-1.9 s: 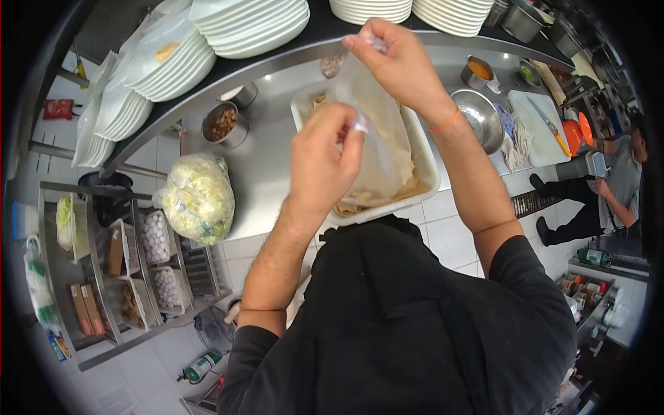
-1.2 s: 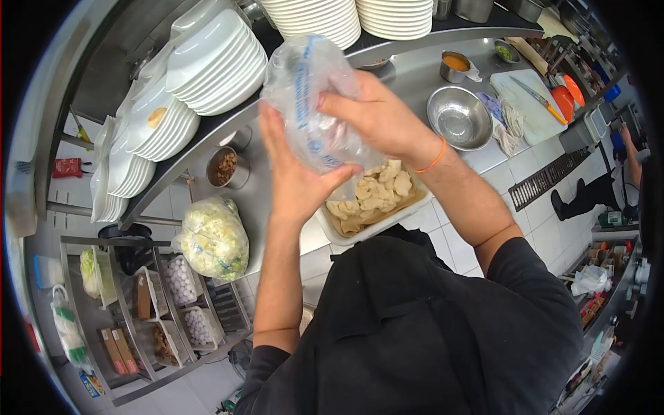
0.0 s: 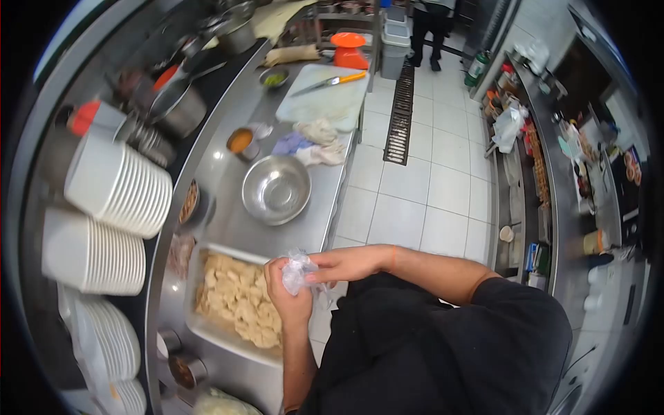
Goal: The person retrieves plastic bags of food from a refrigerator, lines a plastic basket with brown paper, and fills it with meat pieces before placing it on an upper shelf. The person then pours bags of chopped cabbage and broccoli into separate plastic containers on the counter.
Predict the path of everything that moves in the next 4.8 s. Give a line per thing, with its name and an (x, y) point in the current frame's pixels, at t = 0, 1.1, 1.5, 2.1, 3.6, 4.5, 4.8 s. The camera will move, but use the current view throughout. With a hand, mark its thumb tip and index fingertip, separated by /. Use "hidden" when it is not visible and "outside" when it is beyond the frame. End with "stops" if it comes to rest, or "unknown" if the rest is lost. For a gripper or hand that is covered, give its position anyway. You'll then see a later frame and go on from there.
clear plastic meat bag: (298, 272) (459, 61) (462, 56) hidden hidden hidden hidden
left hand: (298, 274)/(287, 262) (459, 49)/(451, 46) (422, 15)/(416, 15) (406, 28)/(401, 34) (490, 99)/(493, 105) (491, 177)/(491, 182) (475, 235)/(472, 241)
right hand: (310, 277)/(297, 270) (465, 63)/(461, 59) (464, 56)/(466, 57) (405, 8)/(405, 9) (445, 57)/(440, 57) (454, 146)/(447, 151) (452, 200)/(443, 207)

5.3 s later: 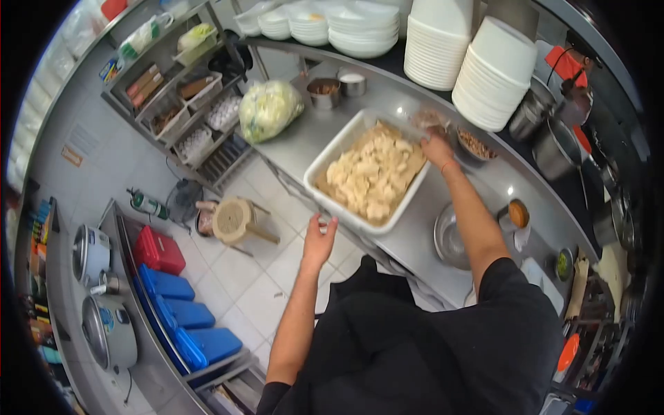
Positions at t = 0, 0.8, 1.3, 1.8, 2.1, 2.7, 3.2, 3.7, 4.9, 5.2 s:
white basket with brown paper and meat pieces: (370, 171) (365, 168) (364, 152) (345, 161) (344, 188) (279, 135) (307, 136) (303, 93) outside outside
left hand: (334, 218)/(320, 216) (312, 157)/(298, 160) (303, 146)/(301, 148) (216, 122)/(230, 109) (222, 209)/(237, 192) (185, 219)/(186, 207) (221, 183)/(237, 184) (204, 140)/(241, 125) unknown
right hand: (421, 140)/(426, 129) (428, 140)/(434, 140) (428, 137)/(436, 139) (430, 183)/(430, 170) (448, 174)/(452, 164) unknown

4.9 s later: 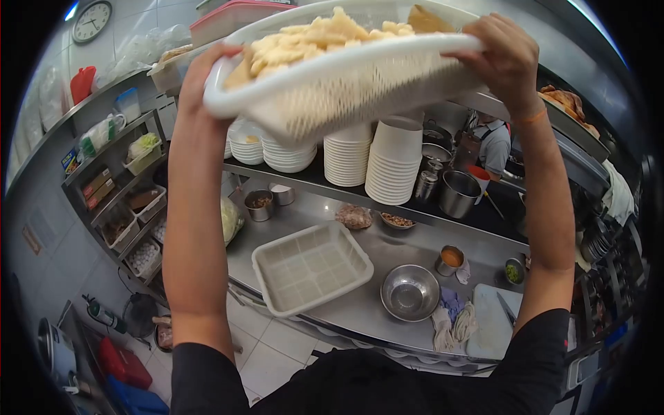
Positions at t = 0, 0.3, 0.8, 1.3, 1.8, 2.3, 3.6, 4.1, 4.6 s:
white basket with brown paper and meat pieces: (348, 71) (339, 42) (396, 43) (397, 43) (376, 43) (369, 42) hidden hidden hidden
metal tray of roasted meat: (569, 116) (569, 116) (569, 116) (549, 111) (522, 96) (504, 86) hidden hidden hidden
left hand: (234, 48)/(255, 45) (256, 16)/(268, 21) (365, 28)/(342, 13) (365, 26)/(336, 20) (346, 30)/(315, 25) (340, 32)/(310, 25) unknown
right hand: (443, 55)/(468, 37) (389, 18)/(413, 20) (432, 31)/(441, 22) (574, 124)/(583, 130) (552, 111)/(565, 116) (520, 97)/(538, 93) unknown

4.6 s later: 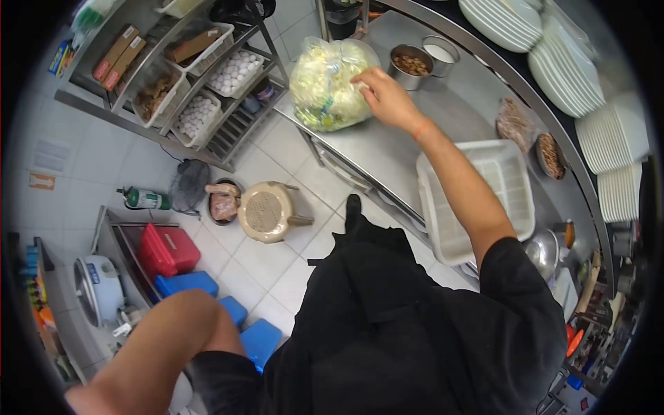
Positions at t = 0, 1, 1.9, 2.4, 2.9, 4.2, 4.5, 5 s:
clear plastic cabbage bag: (330, 83) (348, 84) (370, 85) (383, 94) (390, 84) (377, 73) (381, 70) (386, 59)
right hand: (361, 77)/(349, 69) (382, 38)/(380, 31) (395, 25)/(399, 23) (420, 49)/(425, 46) (406, 43)/(403, 52) (402, 36)/(404, 38) (409, 35)/(409, 37) (442, 55)/(443, 57)

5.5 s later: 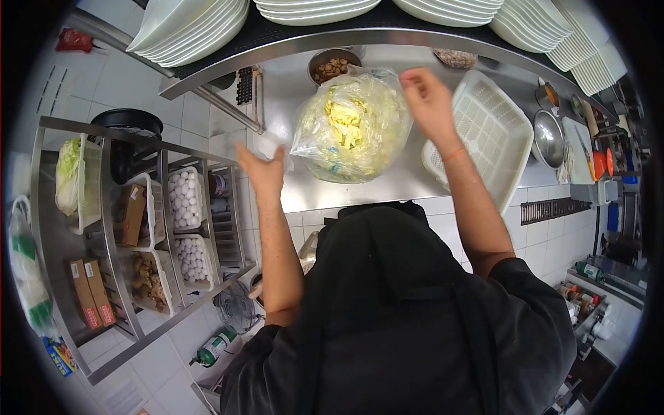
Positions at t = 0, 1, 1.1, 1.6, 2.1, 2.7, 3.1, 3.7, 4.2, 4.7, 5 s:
clear plastic cabbage bag: (351, 124) (367, 122) (385, 121) (480, 126) (532, 156) (529, 137) (515, 151) (550, 153) (566, 134) (593, 138) (577, 137)
white perforated plastic basket: (482, 140) (482, 140) (482, 140) (482, 140) (495, 143) (509, 147) (497, 152) stops
left hand: (275, 141)/(251, 139) (330, 97)/(330, 99) (352, 88)/(354, 92) (504, 66)/(505, 70) (541, 115)/(540, 124) (522, 200)/(523, 188) (502, 155)/(486, 145) (558, 135)/(550, 131) (561, 142)/(556, 138) (564, 133)/(572, 98) (560, 101)/(553, 88)
right hand: (394, 90)/(397, 76) (411, 69)/(405, 74) (427, 65)/(418, 69) (556, 61)/(548, 66) (590, 111)/(584, 111) (553, 159)/(550, 154) (529, 109)/(526, 102) (558, 90)/(550, 88) (576, 103)/(569, 97) (600, 116)/(598, 109) (606, 124)/(599, 109)

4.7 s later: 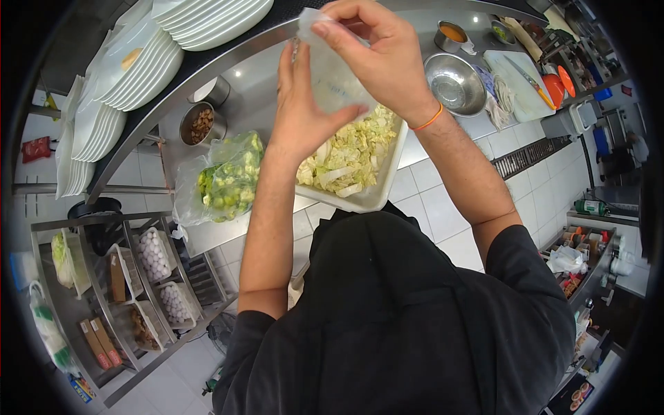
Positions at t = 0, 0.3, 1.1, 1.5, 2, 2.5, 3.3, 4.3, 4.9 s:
clear plastic cabbage bag: (334, 73) (343, 86) (330, 94) (316, 99) (338, 102) (363, 85) (331, 189) (301, 165) (455, 172)
white perforated plastic basket: (348, 145) (348, 145) (348, 145) (348, 145) (348, 145) (348, 145) (366, 130) (366, 119) (473, 212)
left hand: (343, 91)/(305, 41) (302, 58)/(299, 46) (269, 126)/(275, 111) (245, 125)/(251, 106) (288, 109)/(266, 96) (335, 23)/(321, 33) (328, 223)/(316, 216) (334, 190)/(315, 184) (439, 185)/(437, 175)
right hand: (321, 27)/(323, 19) (332, 29)/(324, 15) (385, 65)/(381, 75) (391, 50)/(386, 47) (387, 48)/(382, 47) (395, 33)/(391, 29) (414, 68)/(411, 60) (417, 60)/(405, 57) (517, 248)/(516, 236)

